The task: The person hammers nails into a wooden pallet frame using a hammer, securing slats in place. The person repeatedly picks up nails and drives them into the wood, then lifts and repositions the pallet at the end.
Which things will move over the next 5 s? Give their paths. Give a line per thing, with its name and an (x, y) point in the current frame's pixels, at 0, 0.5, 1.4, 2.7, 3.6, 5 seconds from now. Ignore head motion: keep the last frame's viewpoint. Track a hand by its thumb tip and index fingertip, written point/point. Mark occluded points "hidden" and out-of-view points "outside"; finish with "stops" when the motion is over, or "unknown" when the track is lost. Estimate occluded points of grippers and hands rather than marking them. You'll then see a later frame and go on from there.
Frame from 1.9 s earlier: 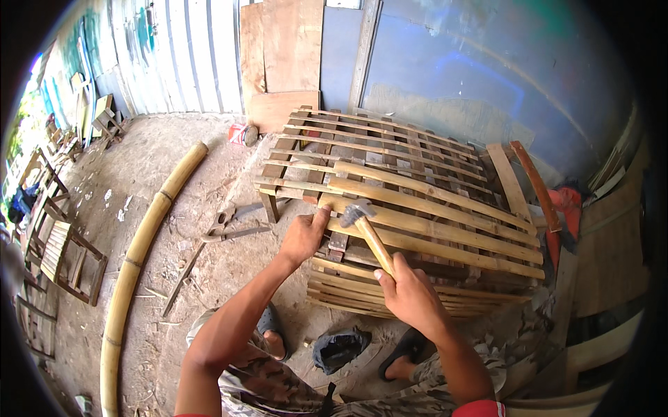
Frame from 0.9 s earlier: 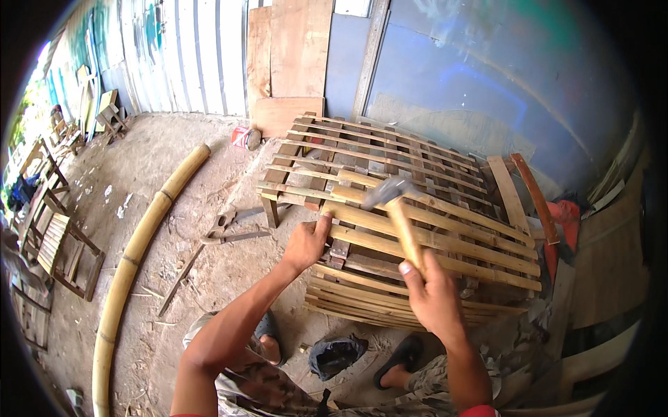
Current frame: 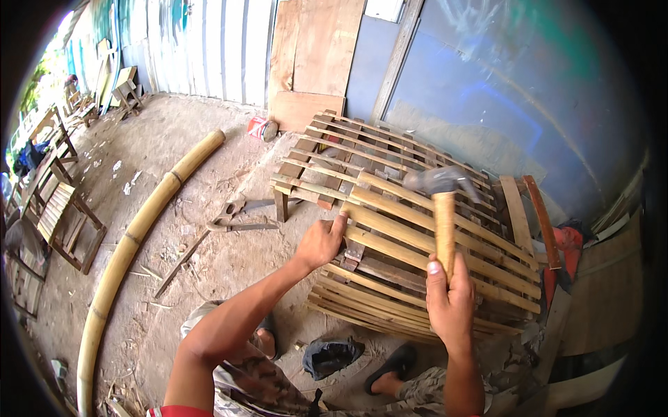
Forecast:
claw hammer with wooden handle: (445, 219) (448, 230) (388, 253) (387, 244) (427, 216) (390, 307)
left hand: (344, 216)/(334, 236) (349, 214)/(337, 239) (349, 213)/(339, 236) (340, 209)/(330, 236) (337, 214)/(329, 240) (304, 212)/(317, 237)
right hand: (432, 263)/(435, 265) (420, 265)/(425, 266) (399, 284)/(410, 287) (404, 279)/(418, 286) (416, 265)/(425, 273) (394, 333)/(406, 335)

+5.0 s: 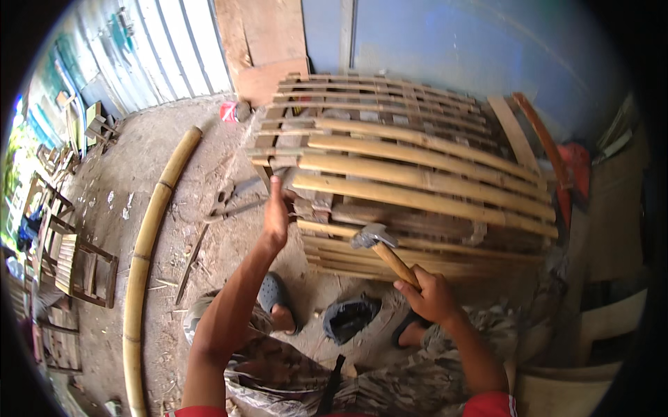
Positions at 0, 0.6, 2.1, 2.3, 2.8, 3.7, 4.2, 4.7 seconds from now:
claw hammer with wooden handle: (387, 255) (372, 319) (368, 323) (368, 324) (369, 324) (373, 324) (367, 325) (365, 322)
black plastic bag of nails: (350, 318) (358, 306) (349, 314) (348, 313) (348, 315) (343, 316) (349, 310) (344, 315)
left hand: (277, 178)/(299, 199) (355, 326)/(351, 325) (336, 317)/(335, 319) (336, 316)/(336, 317) (344, 315)/(339, 317) (334, 306)/(334, 310) (344, 302)/(338, 307) (333, 320)/(332, 316)
right hand: (396, 283)/(412, 283) (384, 331)/(395, 329) (379, 337)/(392, 337) (378, 337)/(391, 337) (379, 336)/(393, 336) (385, 337)/(397, 336) (375, 336)/(386, 339) (371, 335)/(381, 337)

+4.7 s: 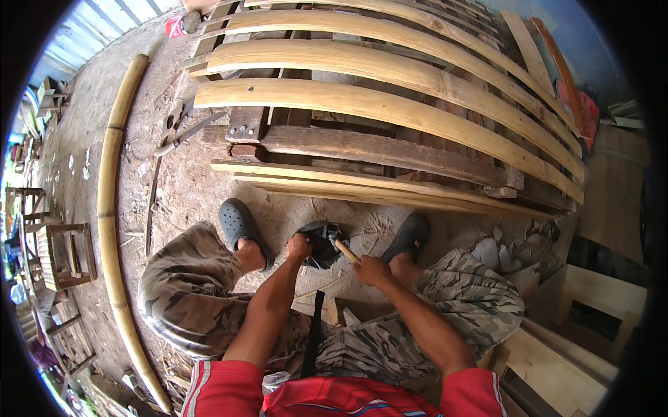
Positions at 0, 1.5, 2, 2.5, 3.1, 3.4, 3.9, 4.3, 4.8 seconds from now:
claw hammer with wooden handle: (344, 249) (346, 251) (341, 248) (329, 235) (403, 55) outside (353, 11) stops
small metal nail: hidden hidden (325, 237) (306, 229) (260, 46) (271, 42) (278, 47) stops
left hand: (309, 244)/(309, 238) (318, 239)/(319, 241) (319, 231)/(322, 232) (299, 224)/(304, 220) (254, 50)/(257, 49) (267, 47)/(267, 49) (274, 53)/(276, 53) stops
right hand: (352, 266)/(363, 266) (353, 267)/(364, 268) (347, 265)/(360, 264) (339, 260)/(356, 258) (406, 136)/(432, 140) (371, 61)/(397, 53) (363, 73)/(388, 64) stops

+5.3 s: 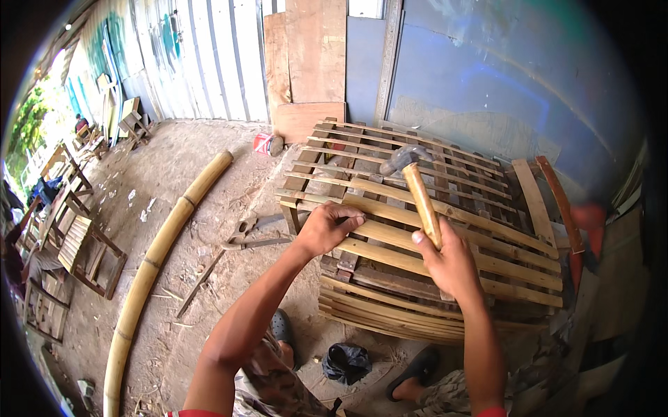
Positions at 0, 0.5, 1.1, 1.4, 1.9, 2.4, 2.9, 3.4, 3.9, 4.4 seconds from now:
claw hammer with wooden handle: (417, 191) (403, 203) (401, 205) (405, 203) (403, 203) (408, 197) (402, 200) (396, 212) (394, 219) (404, 208)
right hand: (414, 235)/(427, 237) (407, 249)/(425, 256) (407, 250)/(421, 256) (409, 250)/(423, 258) (408, 248)/(423, 256) (408, 230)/(426, 241) (398, 242)/(412, 240) (403, 245)/(421, 256) (410, 252)/(428, 259) (410, 252)/(429, 258)

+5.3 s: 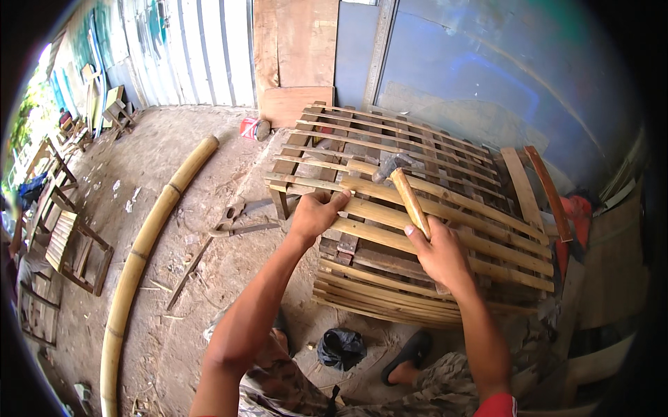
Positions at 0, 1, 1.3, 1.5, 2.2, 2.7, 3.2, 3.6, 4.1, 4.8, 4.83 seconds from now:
claw hammer with wooden handle: (406, 194) (401, 187) (391, 210) (423, 165) (395, 213) (398, 204) (407, 181) (409, 186) (425, 166) (397, 199) (406, 187)
right hand: (407, 227)/(422, 235) (414, 224)/(430, 233) (410, 229)/(425, 239) (422, 213)/(434, 222) (401, 243)/(417, 249) (403, 238)/(417, 246) (407, 227)/(420, 237) (411, 227)/(422, 235) (417, 216)/(427, 222) (400, 239)/(414, 247) (403, 231)/(416, 241)

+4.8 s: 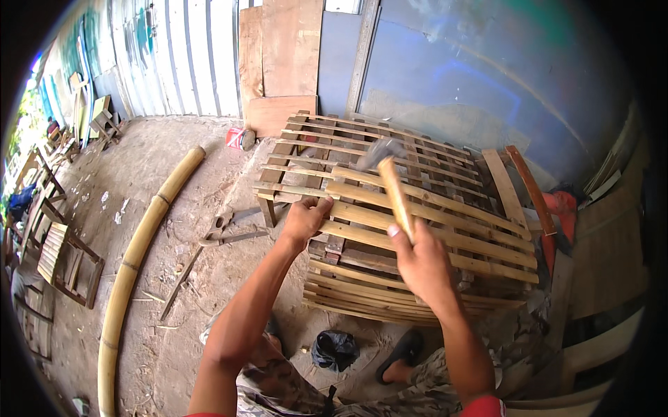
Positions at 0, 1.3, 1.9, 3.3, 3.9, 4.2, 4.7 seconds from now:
claw hammer with wooden handle: (394, 188) (429, 173) (376, 208) (373, 214) (385, 186) (370, 199) (392, 173)
right hand: (391, 229)/(404, 238) (417, 212)/(422, 226) (385, 240)/(400, 248) (380, 246)/(395, 249) (386, 225)/(399, 238) (381, 231)/(396, 244) (390, 211)/(398, 225)

